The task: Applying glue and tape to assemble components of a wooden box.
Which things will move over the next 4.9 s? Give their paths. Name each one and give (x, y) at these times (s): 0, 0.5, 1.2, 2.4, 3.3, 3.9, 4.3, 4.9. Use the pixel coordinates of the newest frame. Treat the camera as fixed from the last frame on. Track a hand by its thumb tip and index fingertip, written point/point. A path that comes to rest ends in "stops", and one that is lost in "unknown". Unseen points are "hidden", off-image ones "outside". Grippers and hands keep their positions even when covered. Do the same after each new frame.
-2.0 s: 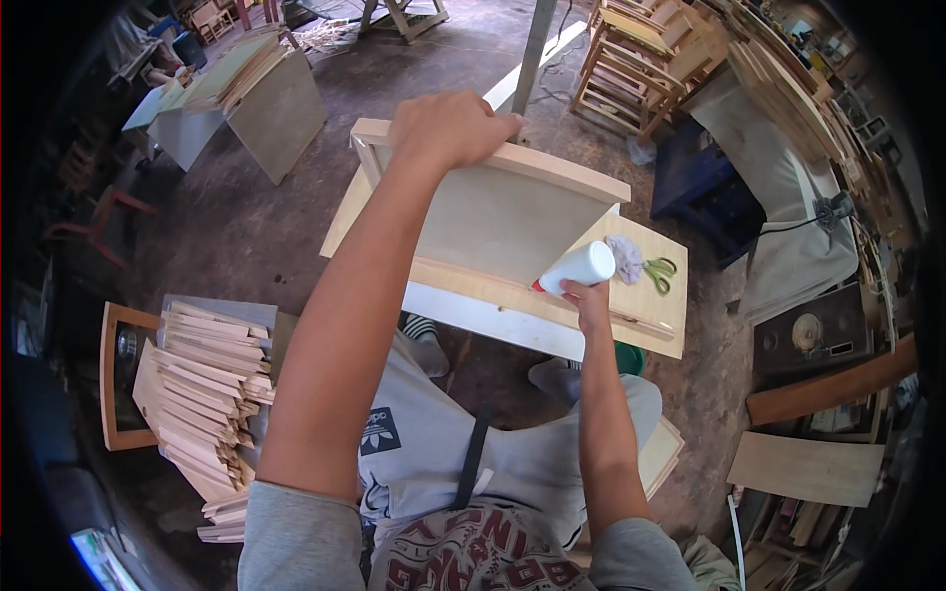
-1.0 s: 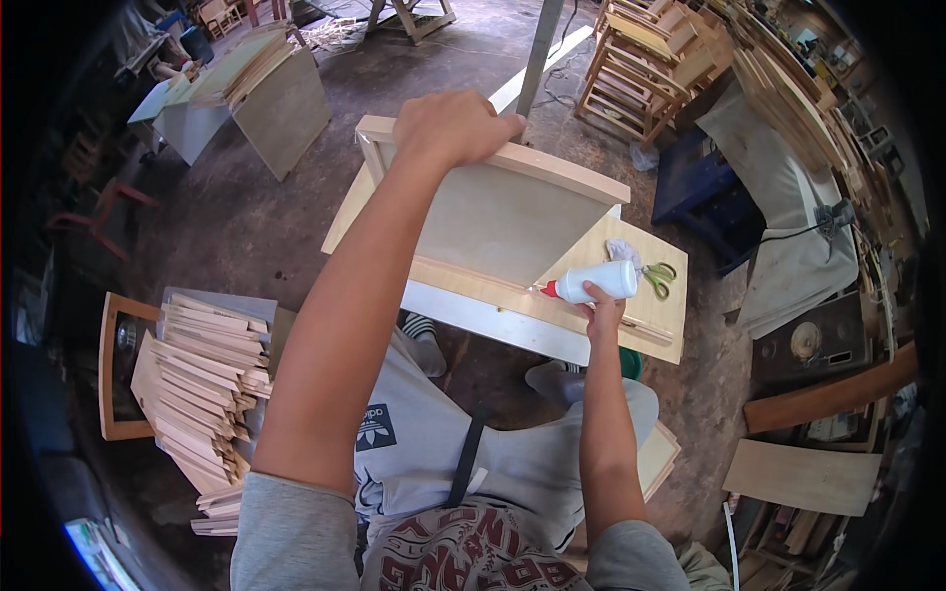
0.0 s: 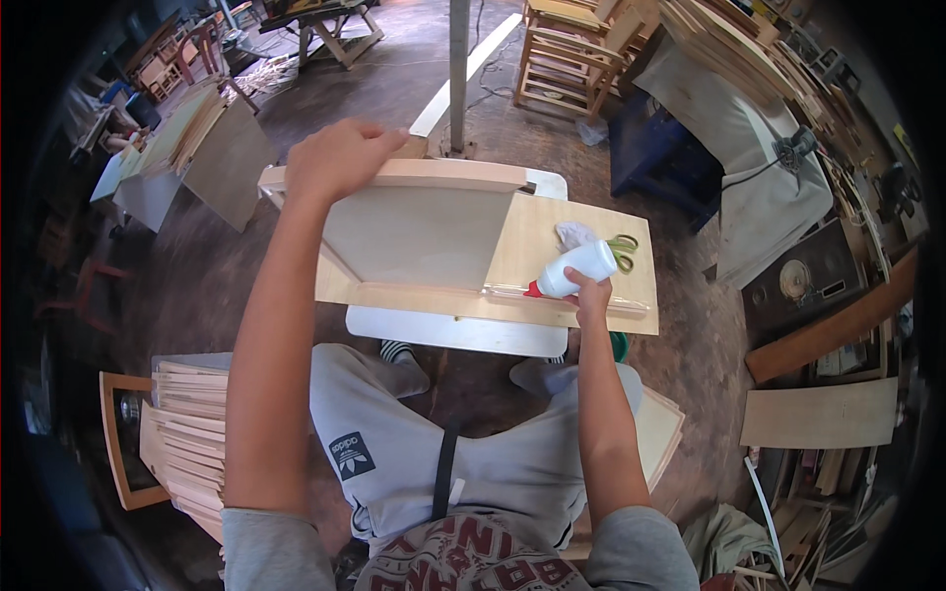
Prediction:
white glue bottle with red cap: (575, 270) (622, 278) (660, 289) (670, 287) (690, 294) (694, 297) (702, 303) (683, 292)
left hand: (402, 136)/(380, 140) (397, 133)/(374, 140) (399, 132)/(372, 142) (395, 128)/(362, 150) (383, 131)/(351, 161) (387, 130)/(354, 159) (388, 128)/(358, 150) (380, 128)/(350, 158)
right hand: (567, 269)/(583, 260) (608, 278)/(621, 274) (642, 287)/(653, 285) (651, 288)/(662, 285) (673, 295)/(679, 294) (678, 297)/(686, 296) (688, 303)/(696, 303) (679, 296)/(662, 291)

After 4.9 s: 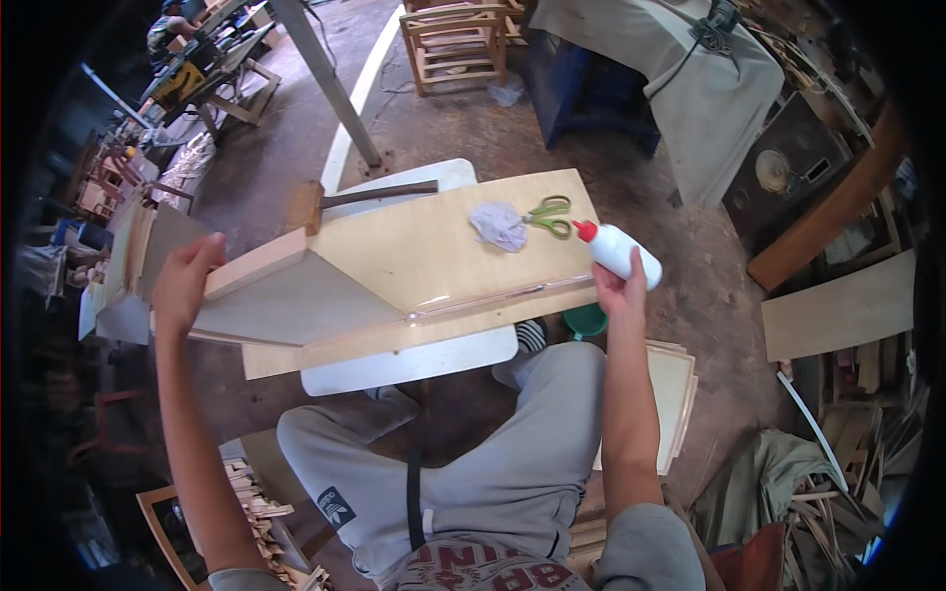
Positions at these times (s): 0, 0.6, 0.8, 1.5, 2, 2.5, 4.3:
wooden tray frame with plywood panel: (288, 295) (285, 295) (295, 288) (292, 291) (321, 282) (274, 326) (532, 262)
white glue bottle with red cap: (621, 254) (431, 225) (450, 232) (435, 225) stops
left hand: (218, 234)/(217, 265) (229, 233)/(227, 242) (235, 227)/(233, 236) (230, 230)/(230, 237) (222, 227)/(227, 228) (116, 286)/(126, 257) (462, 258)/(429, 227)
right hand: (637, 247)/(618, 246) (464, 226)/(436, 224) (473, 233)/(445, 233) (632, 305)/(627, 304) (260, 323)/(227, 290) (293, 267)/(252, 242) (632, 252)/(640, 240)

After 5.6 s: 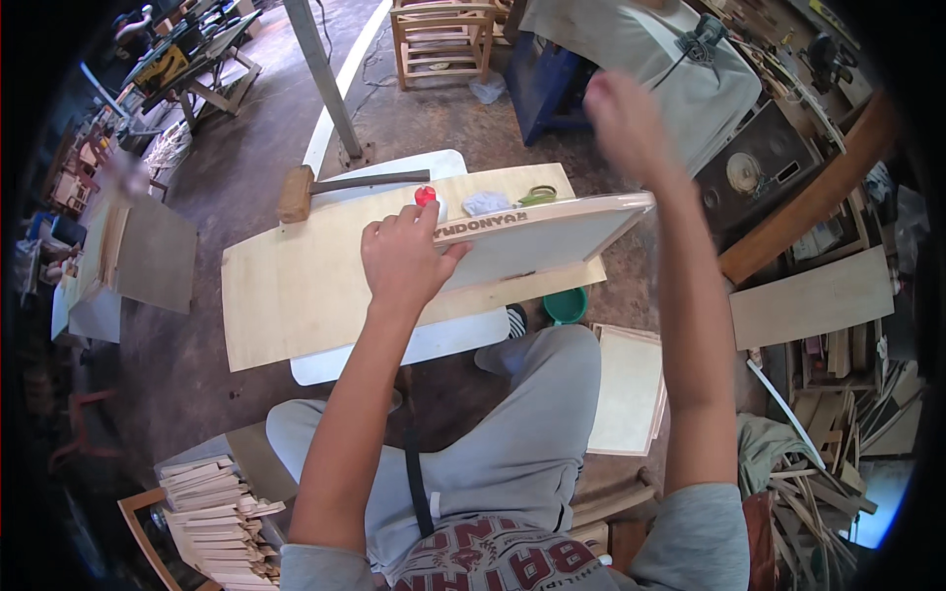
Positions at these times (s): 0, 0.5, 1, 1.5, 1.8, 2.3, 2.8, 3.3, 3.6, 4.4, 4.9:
wooden tray frame with plywood panel: (529, 244) (533, 244) (554, 232) (552, 231) (490, 235) (345, 286) (350, 253) (315, 267) (308, 292) stops
green-handled scissors: (535, 197) (535, 197) (535, 197) (535, 197) (535, 197) (535, 197) (536, 204) (598, 237) (483, 344) (483, 347) (473, 312)
roll of clear packing tape: (614, 261) (614, 261) (614, 261) (627, 252) (616, 236) (506, 258) (491, 268) stops
left hand: (467, 248)/(440, 206) (466, 248)/(439, 203) (452, 238)/(455, 210) (426, 249)/(455, 216) (330, 268)/(358, 229) (229, 320)/(232, 289) (377, 247)/(372, 207) (409, 238)/(407, 209) (407, 245)/(407, 218) stops
right hand: (600, 95)/(602, 92) (621, 158)/(622, 147) (617, 291)/(616, 288) (618, 260)/(634, 255) (603, 249)/(619, 233) (495, 277)/(504, 259) (552, 205)/(550, 196) (601, 261)/(598, 254) (493, 358)/(480, 361) (477, 342)/(482, 361) (471, 320)/(487, 337)

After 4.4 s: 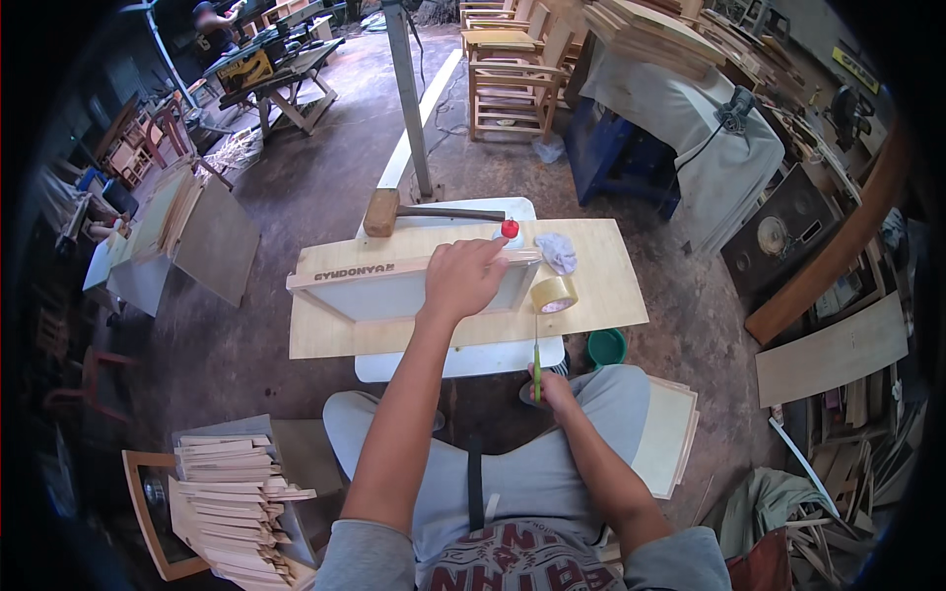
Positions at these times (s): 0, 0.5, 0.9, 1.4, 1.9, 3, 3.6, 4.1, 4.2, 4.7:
wooden tray frame with plywood panel: (409, 288) (409, 289) (414, 284) (424, 277) (438, 258) (416, 274) (422, 275) (408, 281) (419, 271) (384, 257)
green-handled scissors: (537, 366) (530, 337) (561, 321) (630, 278) (586, 226) (621, 274) stops
roll of clear packing tape: (554, 295) (554, 295) (554, 295) (585, 255) (608, 223) (599, 242) stops
left hand: (504, 262)/(502, 241) (501, 263)/(500, 241) (504, 263)/(504, 240) (502, 269)/(502, 244) (506, 263)/(506, 241) (503, 253)/(502, 236) (502, 254)/(501, 241) (481, 252)/(476, 237) (427, 244)/(422, 231) (375, 357)/(362, 347)
right hand: (531, 363)/(533, 382) (525, 346)/(536, 364) (563, 320)/(549, 342) (630, 300)/(650, 289) (587, 241)/(607, 230) (526, 307)/(528, 305) (535, 292)/(534, 292) (549, 304)/(541, 300) (541, 296)/(528, 291) (432, 149)/(417, 158)

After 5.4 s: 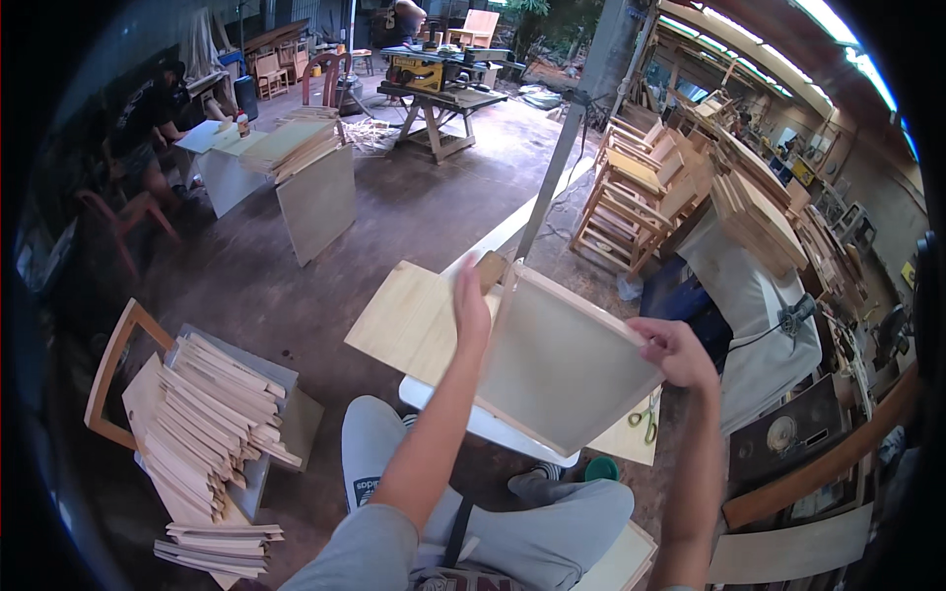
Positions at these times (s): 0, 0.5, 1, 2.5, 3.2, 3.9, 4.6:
wooden tray frame with plywood panel: (565, 362) (559, 358) (563, 361) (584, 357) (582, 351) (571, 357) (518, 344)
left hand: (480, 273)/(482, 262) (515, 276)/(537, 282) (516, 273)/(532, 290) (512, 277)/(529, 292) (517, 274)/(536, 287) (523, 265)/(540, 272) (642, 329)/(624, 337)
right hand: (643, 352)/(631, 326) (628, 345)/(622, 322) (546, 309)/(557, 295) (543, 305)/(558, 295) (552, 302)/(563, 293) (571, 300)/(578, 293) (627, 358)/(617, 342)

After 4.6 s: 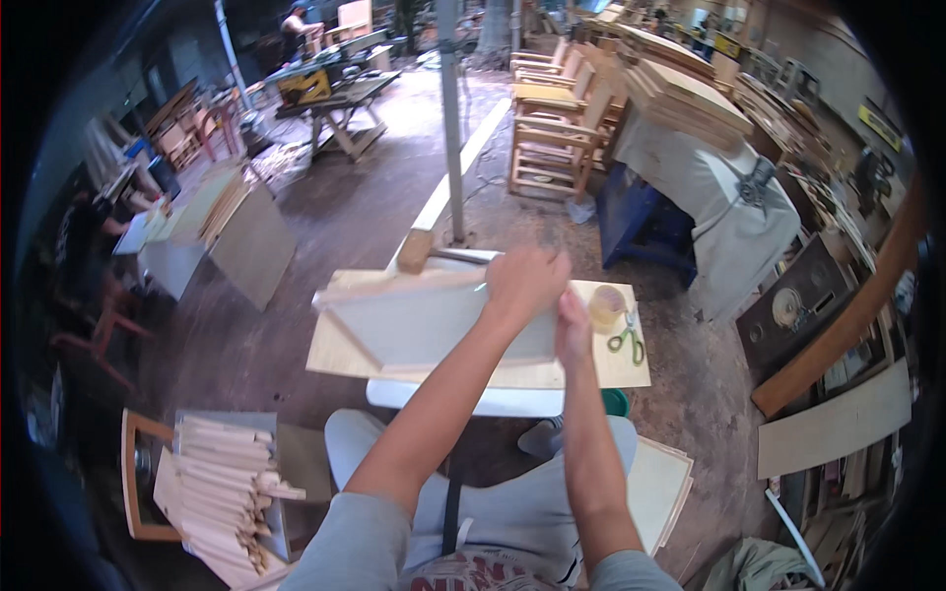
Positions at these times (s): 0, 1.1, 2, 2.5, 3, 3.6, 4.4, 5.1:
wooden tray frame with plywood panel: (436, 318) (456, 325) (453, 343) (454, 349) (453, 346) (463, 338) (485, 292) (480, 304)
wooden mallet: (430, 253) (431, 255) (614, 269) (627, 297) (612, 311) (527, 253) hidden hidden
left hand: (558, 257)/(546, 271) (493, 309)/(477, 302) (513, 343)/(487, 326) (510, 342)/(480, 330) (509, 344)/(479, 333) (505, 351)/(500, 332) (405, 257)/(416, 249) (406, 244)/(421, 237)
right hand: (563, 291)/(549, 277) (519, 273)/(517, 262) (689, 395)/(688, 361) (691, 426)/(694, 380) (682, 415)/(681, 372) (568, 295)/(562, 277) (565, 239)/(562, 233) (523, 254)/(524, 248)

